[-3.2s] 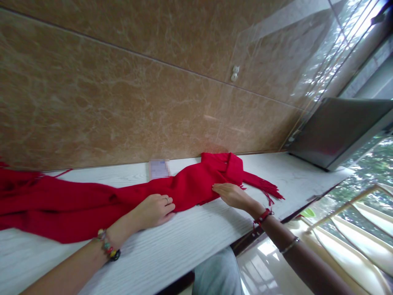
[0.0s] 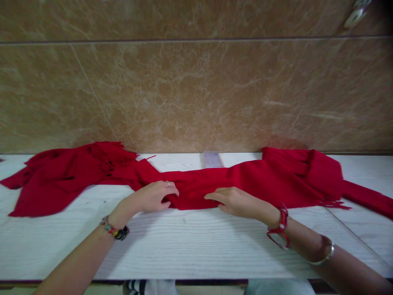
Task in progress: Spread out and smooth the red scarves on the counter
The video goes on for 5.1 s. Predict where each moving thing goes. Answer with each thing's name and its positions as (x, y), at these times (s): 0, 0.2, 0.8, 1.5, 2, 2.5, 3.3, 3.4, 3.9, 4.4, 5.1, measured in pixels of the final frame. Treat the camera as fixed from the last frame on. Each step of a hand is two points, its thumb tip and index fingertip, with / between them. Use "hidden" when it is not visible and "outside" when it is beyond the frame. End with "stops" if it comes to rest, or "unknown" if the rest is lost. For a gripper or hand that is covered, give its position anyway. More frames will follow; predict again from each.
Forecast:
left hand: (167, 199)/(175, 198) (166, 199)/(169, 200) (173, 196)/(188, 192) (186, 195)/(189, 190) (185, 196)/(186, 192) (183, 198)/(184, 199) (184, 206)/(187, 202) (186, 204)/(189, 198) (151, 201)/(157, 198) (156, 194)/(161, 194) (153, 189)/(159, 188)
right hand: (220, 203)/(205, 198) (220, 208)/(208, 200) (218, 208)/(210, 201) (218, 196)/(210, 186) (221, 194)/(220, 195) (214, 197)/(214, 202) (203, 206)/(201, 208) (204, 206)/(200, 208) (203, 204)/(200, 207) (172, 201)/(171, 203) (172, 196)/(169, 191)

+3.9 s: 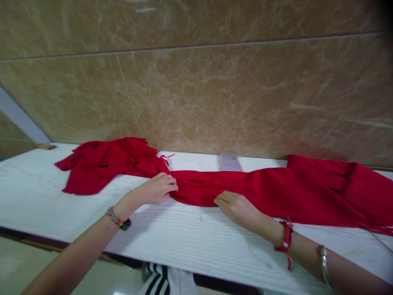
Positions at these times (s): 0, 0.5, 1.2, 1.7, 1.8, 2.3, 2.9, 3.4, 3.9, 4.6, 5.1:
red fringed scarf: (227, 184) (227, 187) (228, 188) (230, 189) (230, 189) (231, 189) (232, 189) (230, 190) (229, 193) (232, 193) (232, 194)
left hand: (170, 194)/(176, 193) (175, 188)/(180, 190) (173, 184)/(178, 183) (162, 174)/(167, 175) (156, 171)/(162, 171) (167, 185)/(174, 184) (161, 175)/(165, 175) (147, 175)/(154, 175) (94, 176)/(103, 176) (122, 195)/(131, 193) (116, 195)/(124, 196)
right hand: (220, 204)/(217, 207) (190, 197)/(189, 199) (190, 192)/(187, 187) (193, 188)/(189, 188) (195, 188)/(190, 187) (190, 194)/(185, 193) (183, 192)/(183, 186) (174, 187)/(173, 188) (171, 201)/(171, 206) (171, 202)/(169, 204) (173, 197)/(170, 200)

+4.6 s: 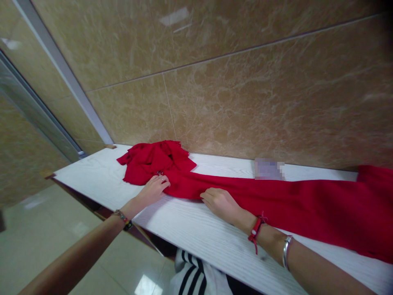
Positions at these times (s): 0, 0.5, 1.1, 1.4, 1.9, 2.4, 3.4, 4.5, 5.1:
red fringed scarf: (271, 202) (272, 203) (272, 204) (272, 205) (263, 202) (245, 195) (244, 193) (241, 193) (248, 196)
left hand: (163, 187)/(169, 187) (159, 186)/(164, 188) (155, 193)/(159, 195) (155, 198)/(162, 200) (154, 200)/(162, 201) (153, 199)/(162, 198) (154, 198)/(161, 199) (152, 198)/(160, 196) (151, 201)/(160, 197)
right hand: (204, 200)/(202, 201) (206, 196)/(203, 197) (203, 206)/(203, 208) (202, 216)/(198, 212) (184, 174)/(181, 176) (171, 173)/(170, 174) (166, 176)/(166, 172) (163, 168)/(163, 169) (179, 169)/(176, 163)

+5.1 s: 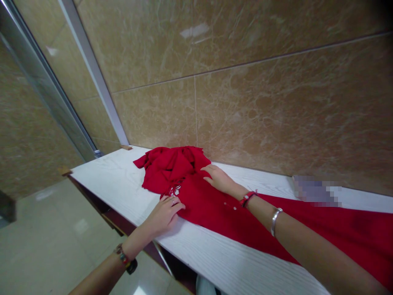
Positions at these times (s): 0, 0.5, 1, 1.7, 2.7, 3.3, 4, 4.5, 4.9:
red fringed scarf: (310, 225) (354, 233) (346, 236) (326, 234) (342, 235) (342, 235) (342, 235) (342, 235) (344, 225)
left hand: (175, 214)/(185, 211) (238, 196)/(238, 191) (239, 200)/(242, 188) (243, 204)/(245, 192) (311, 224)/(302, 202) (316, 249)/(328, 230) (317, 232)/(314, 210) (331, 264)/(337, 237) (295, 226)/(325, 219)
right hand: (206, 179)/(201, 172) (268, 195)/(260, 192) (273, 190)/(265, 188) (297, 194)/(285, 187) (363, 231)/(356, 211) (379, 263)/(347, 231) (359, 235)/(356, 213) (377, 244)/(358, 216) outside/(351, 240)

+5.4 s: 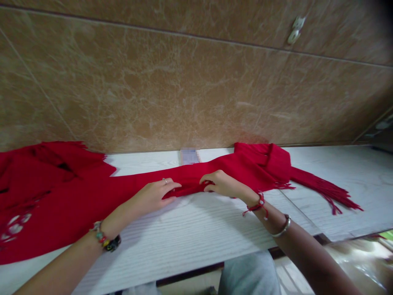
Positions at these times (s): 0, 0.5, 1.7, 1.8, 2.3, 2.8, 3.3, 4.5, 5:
red fringed scarf: (190, 179) (191, 180) (179, 191) (179, 191) (178, 187) (178, 187) (179, 188) (185, 187) (185, 185)
left hand: (175, 196)/(182, 186) (175, 196)/(179, 189) (132, 228)/(147, 206) (119, 230)/(135, 211) (114, 214)/(130, 203) (118, 208)/(125, 205) (78, 239)/(107, 223) (163, 189)/(164, 176) (175, 173)/(180, 168)
right hand: (205, 188)/(199, 186) (209, 187)/(209, 190) (194, 212)/(182, 199) (194, 211)/(181, 198) (145, 219)/(135, 207) (148, 204)/(146, 204) (160, 217)/(147, 216) (202, 181)/(202, 167) (189, 209)/(179, 207)

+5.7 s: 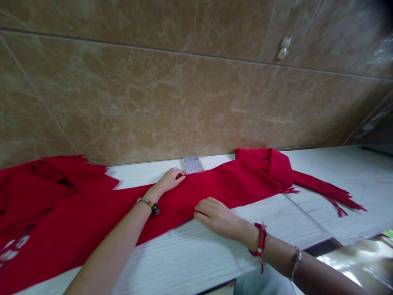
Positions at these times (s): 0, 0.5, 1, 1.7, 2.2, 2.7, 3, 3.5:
red fringed scarf: (192, 194) (189, 192) (219, 166) (244, 179) (221, 181) stops
left hand: (185, 177)/(184, 179) (183, 173)/(182, 171) (215, 145)/(214, 143) (250, 153)/(246, 152) (219, 159)/(219, 156) (189, 179)/(186, 179) (184, 182)/(181, 183) (175, 183)/(176, 183)
right hand: (195, 218)/(198, 220) (198, 213)/(200, 217) (261, 174)/(254, 179) (286, 183)/(284, 188) (280, 191)/(265, 182) (224, 216)/(220, 216) (209, 222)/(205, 221) (187, 227)/(179, 227)

